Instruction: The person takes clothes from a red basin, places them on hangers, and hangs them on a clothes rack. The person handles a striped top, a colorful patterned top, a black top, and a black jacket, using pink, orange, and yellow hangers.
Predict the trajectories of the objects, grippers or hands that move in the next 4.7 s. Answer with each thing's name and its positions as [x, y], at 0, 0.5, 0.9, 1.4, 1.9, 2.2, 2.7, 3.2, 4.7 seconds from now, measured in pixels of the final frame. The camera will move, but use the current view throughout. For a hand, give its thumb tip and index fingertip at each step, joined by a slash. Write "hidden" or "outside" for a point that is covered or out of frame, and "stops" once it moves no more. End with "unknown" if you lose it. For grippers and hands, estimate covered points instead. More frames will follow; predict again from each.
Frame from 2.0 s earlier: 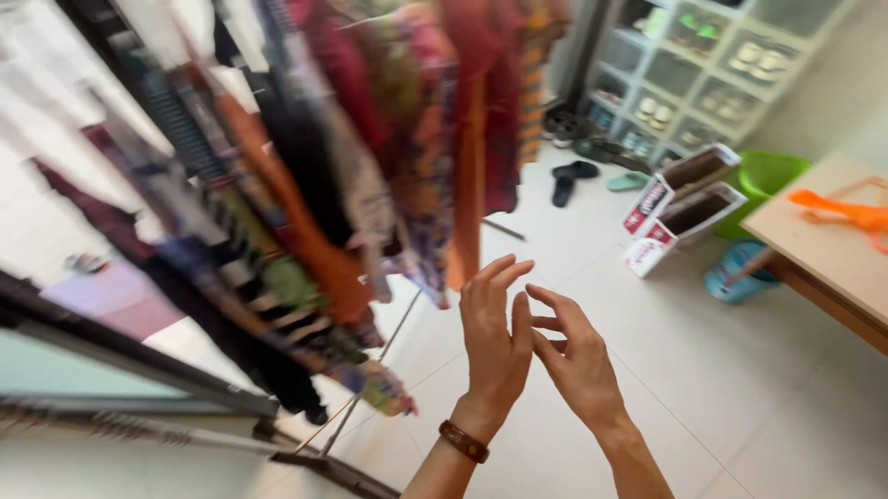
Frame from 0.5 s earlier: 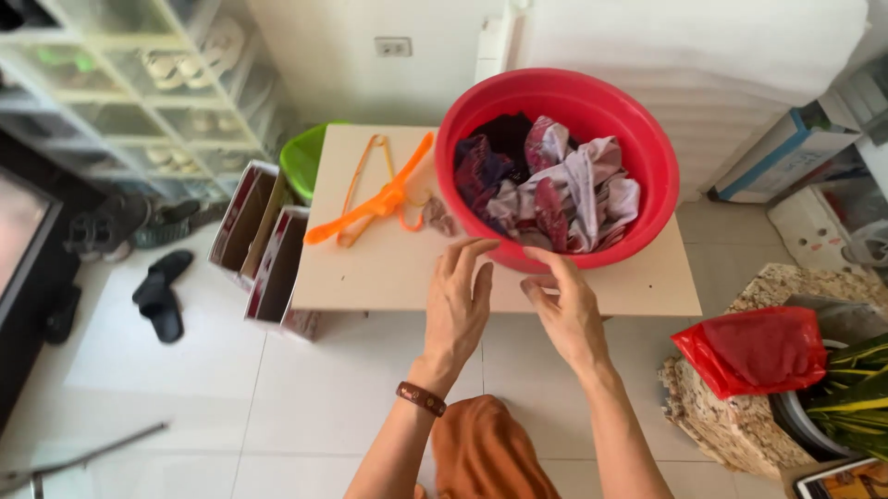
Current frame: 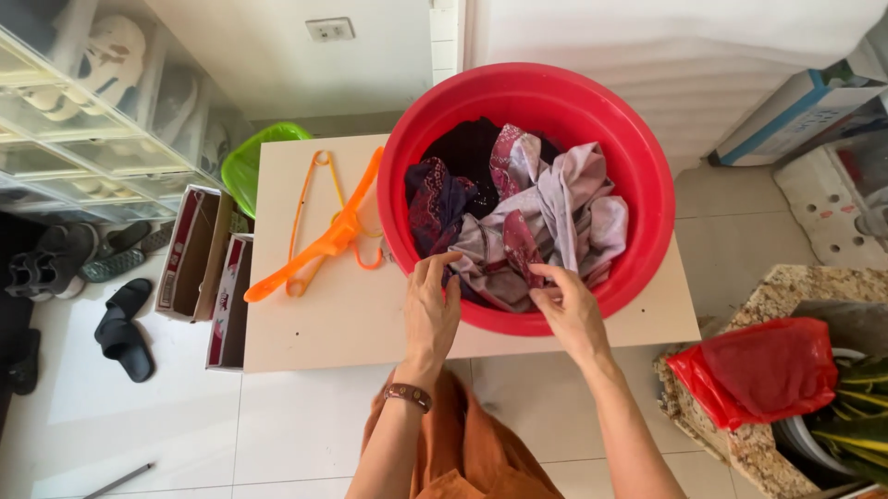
black top with gold trim: [469, 150] [469, 150] [469, 150] [476, 152] [484, 127] [499, 138] [531, 196] [555, 175] [533, 188]
lilac garment with pink trim: [552, 219] [552, 219] [564, 223] [559, 241] [606, 216] stops
left hand: [456, 280]/[462, 257] [452, 196]/[459, 178] [476, 216]/[467, 177] [468, 196]/[458, 179] [464, 63]/[446, 68] [483, 68]/[467, 83] [511, 123]/[501, 108] [532, 102]/[539, 111] [471, 137]/[489, 106]
right hand: [532, 295]/[531, 270] [502, 211]/[494, 194] [514, 220]/[544, 192] [520, 206]/[548, 187] [536, 94]/[550, 68] [494, 162]/[519, 91] [577, 114]/[581, 120] [627, 123]/[656, 104] [620, 105]/[613, 78]

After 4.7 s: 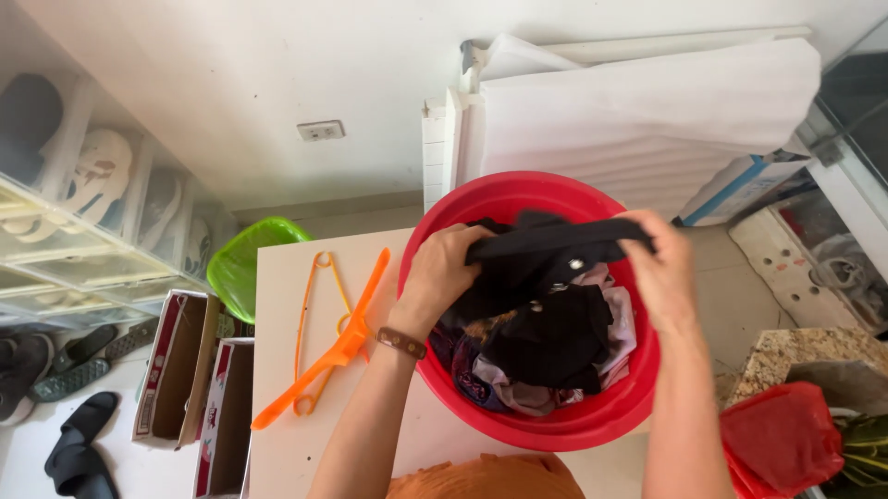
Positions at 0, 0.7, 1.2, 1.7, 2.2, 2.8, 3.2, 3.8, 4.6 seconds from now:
black top with gold trim: [538, 291] [512, 332] [502, 341] [526, 339] [526, 339] [526, 339] [526, 339] [494, 343] [494, 317]
thin yellow hanger: [323, 327] [323, 327] [323, 327] [323, 327] [323, 327] [315, 289] [315, 250] [373, 231] [568, 273]
thick orange hanger: [346, 345] [346, 345] [346, 345] [347, 342] [301, 306] [268, 317] [307, 324] [314, 350] [314, 350]
left hand: [478, 268]/[493, 239] [419, 348]/[419, 357] [327, 403]/[331, 392] [331, 384]/[323, 358] [307, 353]/[295, 344] [292, 369]/[273, 349] [329, 377]/[313, 353] [390, 348]/[417, 380] [387, 229]/[387, 223]
right hand: [619, 238]/[610, 216] [536, 264]/[540, 262] [399, 305]/[393, 290] [348, 386]/[348, 379] [358, 357]/[367, 361] [340, 327]/[351, 317] [344, 297]/[345, 291] [417, 262]/[408, 267] [614, 264]/[614, 278]

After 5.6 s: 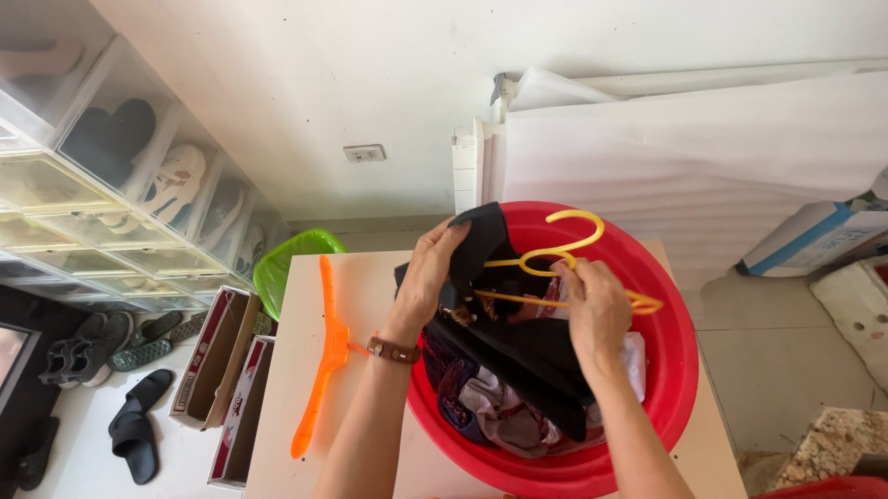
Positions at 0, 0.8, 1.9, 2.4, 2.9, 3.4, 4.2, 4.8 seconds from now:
black top with gold trim: [499, 333] [488, 317] [484, 296] [477, 298] [488, 300] [471, 298] [197, 481] outside
thin yellow hanger: [548, 274] [518, 219] [407, 242] [435, 254] [468, 245] [466, 230] outside outside
left hand: [459, 224]/[469, 218] [470, 239]/[476, 218] [373, 259]/[381, 252] [395, 263]/[401, 246] [433, 258]/[438, 245] [320, 309]/[318, 295] outside outside
right hand: [556, 264]/[560, 276] [639, 225]/[644, 222] [618, 208]/[577, 218] [583, 258]/[596, 242] [563, 256]/[555, 225] [554, 244]/[552, 217] outside outside

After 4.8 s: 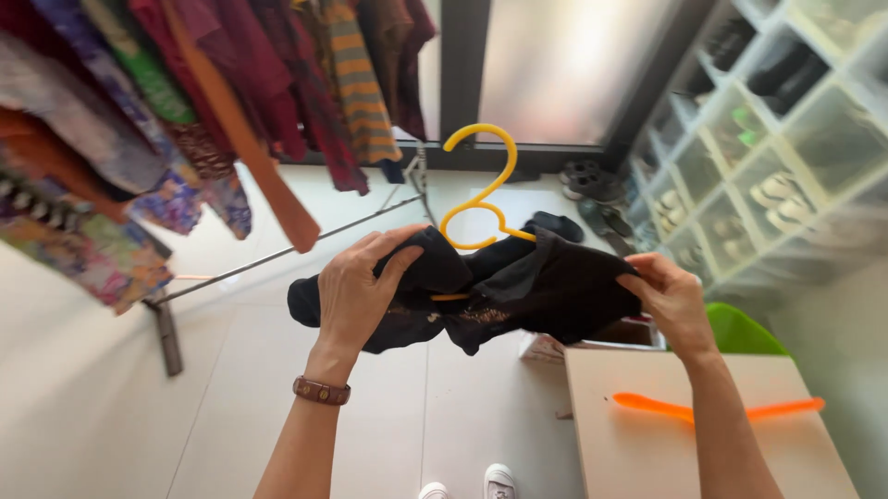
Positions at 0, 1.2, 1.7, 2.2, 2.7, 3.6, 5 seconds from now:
black top with gold trim: [479, 294] [498, 317] [515, 309] [535, 321] [501, 365] [219, 457] outside
thin yellow hanger: [472, 236] [486, 254] [532, 242] [588, 229] [500, 300] [184, 382] outside
left hand: [420, 245]/[424, 231] [437, 272]/[438, 254] [433, 280]/[429, 262] [399, 323]/[395, 313] [440, 364]/[436, 348] [90, 483]/[42, 469] outside
right hand: [622, 282]/[623, 263] [583, 248]/[575, 226] [580, 249]/[572, 238] [636, 232]/[629, 218] [552, 275]/[542, 258] [282, 326]/[283, 325] [24, 206]/[31, 209]

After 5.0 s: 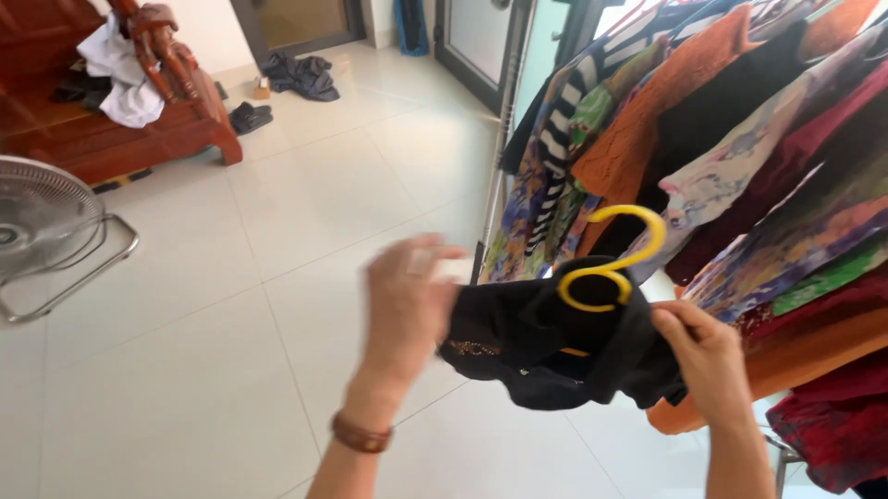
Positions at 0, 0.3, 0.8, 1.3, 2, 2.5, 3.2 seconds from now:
black top with gold trim: [562, 347] [553, 332] [456, 200] [480, 114] [557, 41] [553, 28] [552, 37]
thin yellow hanger: [594, 291] [553, 249] [475, 52] [542, 8] outside outside outside
left hand: [455, 276]/[465, 249] [555, 232]/[544, 239] [480, 62]/[485, 56] [547, 11]/[557, 4] outside outside [533, 4]/outside
right hand: [659, 317]/[652, 315] [617, 309]/[606, 283] [542, 82]/[529, 73] outside outside [569, 12]/outside [532, 73]/[565, 60]

